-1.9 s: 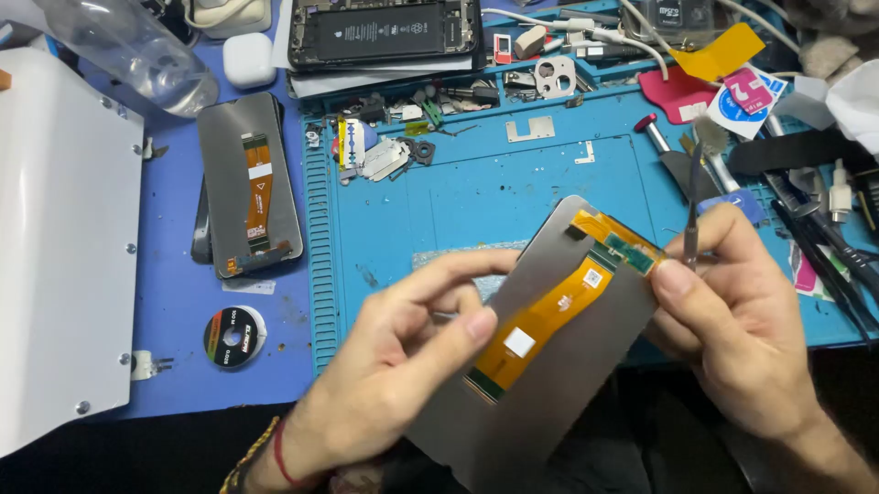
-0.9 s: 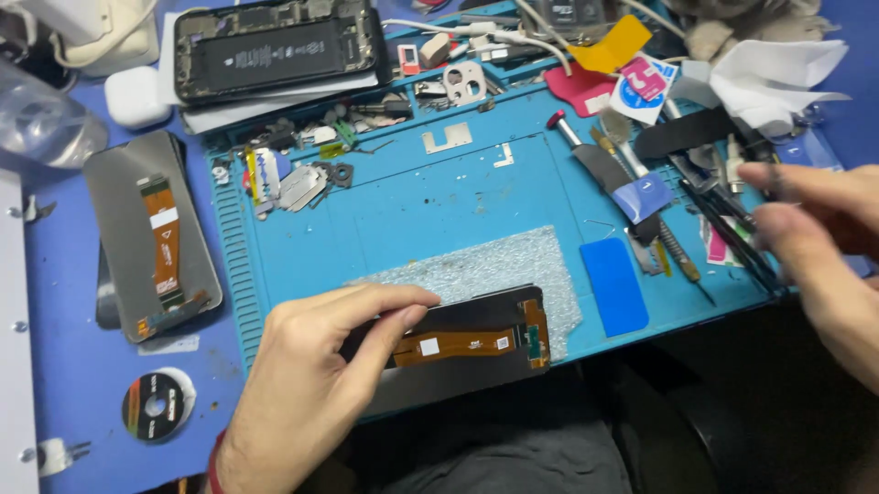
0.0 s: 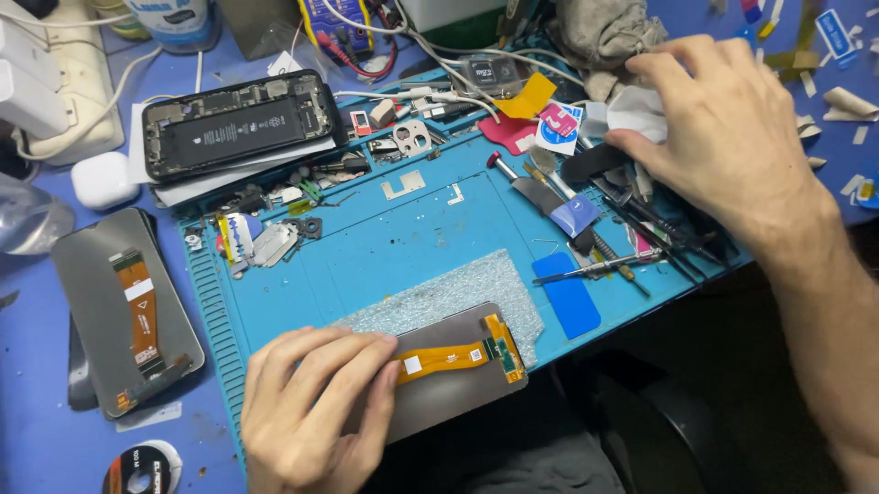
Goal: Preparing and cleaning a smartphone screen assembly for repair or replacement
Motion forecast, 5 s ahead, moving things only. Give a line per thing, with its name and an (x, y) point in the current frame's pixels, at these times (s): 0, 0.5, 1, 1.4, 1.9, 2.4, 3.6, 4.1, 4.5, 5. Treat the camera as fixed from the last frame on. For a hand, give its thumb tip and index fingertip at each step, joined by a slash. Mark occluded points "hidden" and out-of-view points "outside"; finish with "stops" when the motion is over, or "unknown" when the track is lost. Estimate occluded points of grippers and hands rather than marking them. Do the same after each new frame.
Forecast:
phone screen assembly with orange flex cable: (426, 370) (418, 376) (417, 379) (408, 377) (428, 362) (384, 341) (342, 345) stops
small white paper strip: hidden hidden (633, 78) (537, 314) (514, 271) (499, 268) (455, 295) (470, 295) (459, 295) (451, 298)
left hand: (391, 358)/(391, 343) (388, 362)/(389, 353) (384, 363)/(383, 347) (389, 371)/(389, 355) (497, 402)/(430, 318) (458, 369)/(426, 273) (374, 352)/(396, 307) (381, 321)/(397, 311) (376, 320)/(396, 314) (387, 326)/(395, 316)
right hand: (612, 143)/(637, 67) (593, 133)/(602, 81) (629, 68)/(650, 70) (543, 306)/(520, 307) (524, 259)/(513, 254) (499, 261)/(511, 261) (448, 281)/(444, 288) (468, 285)/(464, 290) (459, 285)/(451, 283) (447, 286)/(457, 290)

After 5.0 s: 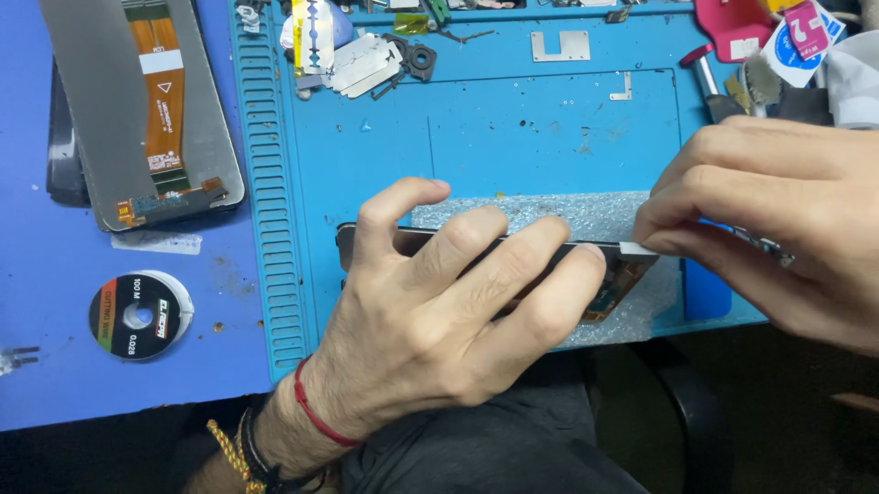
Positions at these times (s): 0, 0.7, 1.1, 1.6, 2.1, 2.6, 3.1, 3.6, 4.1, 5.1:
phone screen assembly with orange flex cable: (494, 272) (488, 267) (475, 270) (477, 278) (484, 275) (482, 276) (480, 280) (483, 280) (480, 279) (479, 288)
small white paper strip: (637, 248) (624, 233) (601, 236) (553, 237) (618, 241) (541, 236) (604, 244) (574, 245) (552, 242) (461, 243)
left hand: (574, 265)/(587, 254) (520, 297)/(445, 205) (512, 300)/(445, 215) (512, 311)/(450, 223) (521, 307)/(448, 222) (516, 308)/(453, 224) (517, 314)/(449, 224) (516, 312)/(449, 224) (512, 311)/(450, 226) (518, 319)/(426, 161)
right hand: (647, 231)/(644, 239) (641, 222)/(633, 215) (618, 221)/(618, 215) (573, 218)/(574, 224) (639, 227)/(634, 226) (573, 219)/(568, 216) (623, 227)/(617, 227) (594, 227)/(590, 230) (572, 224)/(566, 229) (488, 220)/(486, 234)

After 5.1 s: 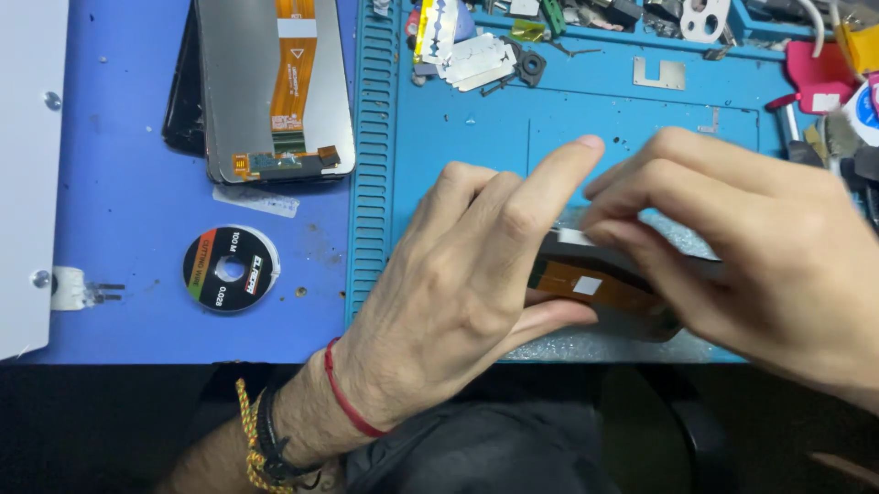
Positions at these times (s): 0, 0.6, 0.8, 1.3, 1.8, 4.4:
phone screen assembly with orange flex cable: (584, 281) (571, 276) (580, 279) (668, 299) (662, 297) (652, 291)
small white paper strip: (574, 236) (615, 236) (621, 240) (704, 273) (661, 265) hidden
left hand: (598, 319)/(578, 152) (504, 300)/(507, 196) (500, 285)/(508, 200) (594, 303)/(553, 278) (595, 306)/(523, 284) (593, 305)/(545, 282)
right hand: (609, 217)/(601, 230) (640, 218)/(634, 226) (651, 221)/(640, 233) (729, 261)/(713, 251) (686, 242)/(681, 248) unknown

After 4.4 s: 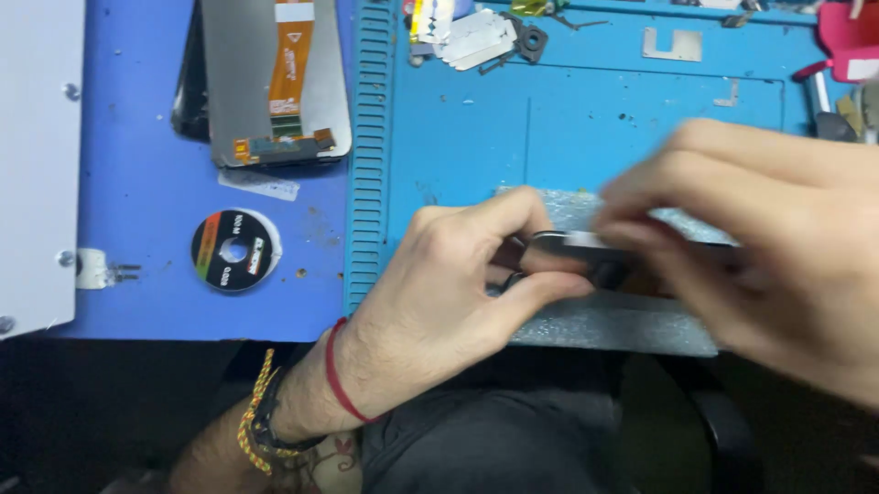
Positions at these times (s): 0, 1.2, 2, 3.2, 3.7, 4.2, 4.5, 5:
phone screen assembly with orange flex cable: (646, 272) (701, 352) (672, 269) (662, 261) (634, 269) (621, 270) (619, 271) (609, 271)
thin metal scraper tool: hidden hidden hidden hidden (702, 215) (639, 254) (655, 258) (636, 252)
small white paper strip: hidden (749, 217) (697, 200) stops
left hand: (587, 287)/(535, 263) (595, 334)/(581, 312) (581, 263)/(588, 218) (559, 265)/(590, 235) (556, 275)/(554, 256) (548, 277)/(553, 250) (549, 278)/(551, 249) (549, 278)/(542, 254)

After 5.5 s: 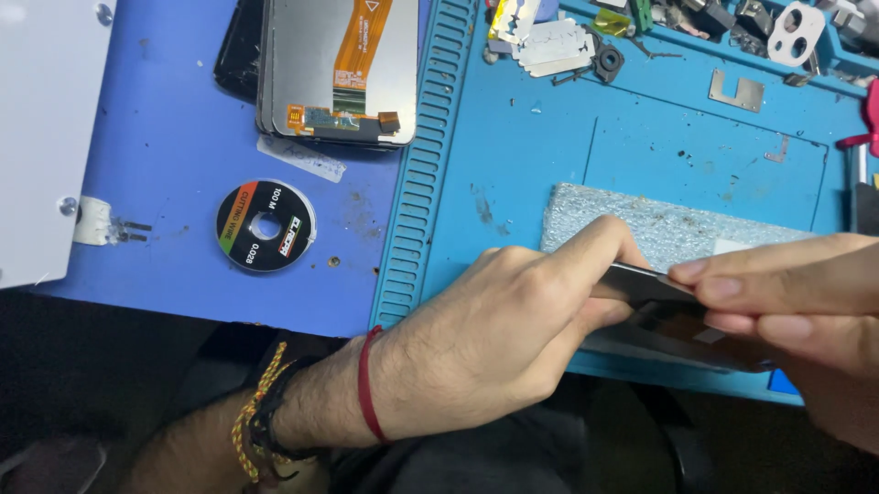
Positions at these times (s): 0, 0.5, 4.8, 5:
phone screen assembly with orange flex cable: (700, 318) (706, 319) (766, 336) (762, 346)
left hand: (612, 309)/(622, 284) (619, 310)/(626, 278) (658, 323)/(680, 300) (655, 330)/(689, 304)
right hand: (778, 314)/(732, 287) (801, 347)/(787, 328) unknown

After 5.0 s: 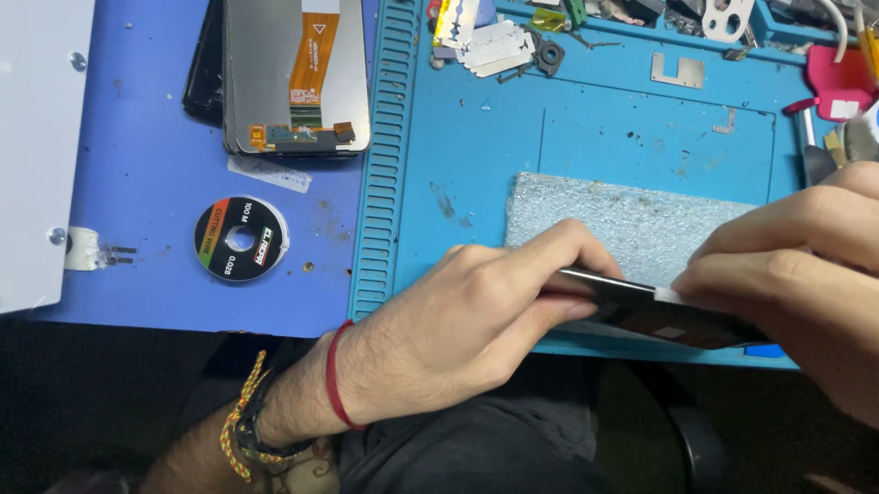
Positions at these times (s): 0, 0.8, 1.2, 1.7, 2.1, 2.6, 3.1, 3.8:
phone screen assembly with orange flex cable: (673, 314) (676, 317) (658, 316) (724, 320) (699, 338) (686, 372) (659, 360) (654, 355)
small white paper strip: hidden (648, 286) (601, 277) (763, 284) (754, 361) (710, 382) (699, 313) (696, 319)
left hand: (582, 309)/(607, 281) (587, 312)/(591, 260) (583, 313)/(594, 257) (640, 334)/(604, 233) (701, 355)/(689, 320) (692, 375)/(652, 323) (674, 340)/(632, 265) (660, 355)/(643, 303)

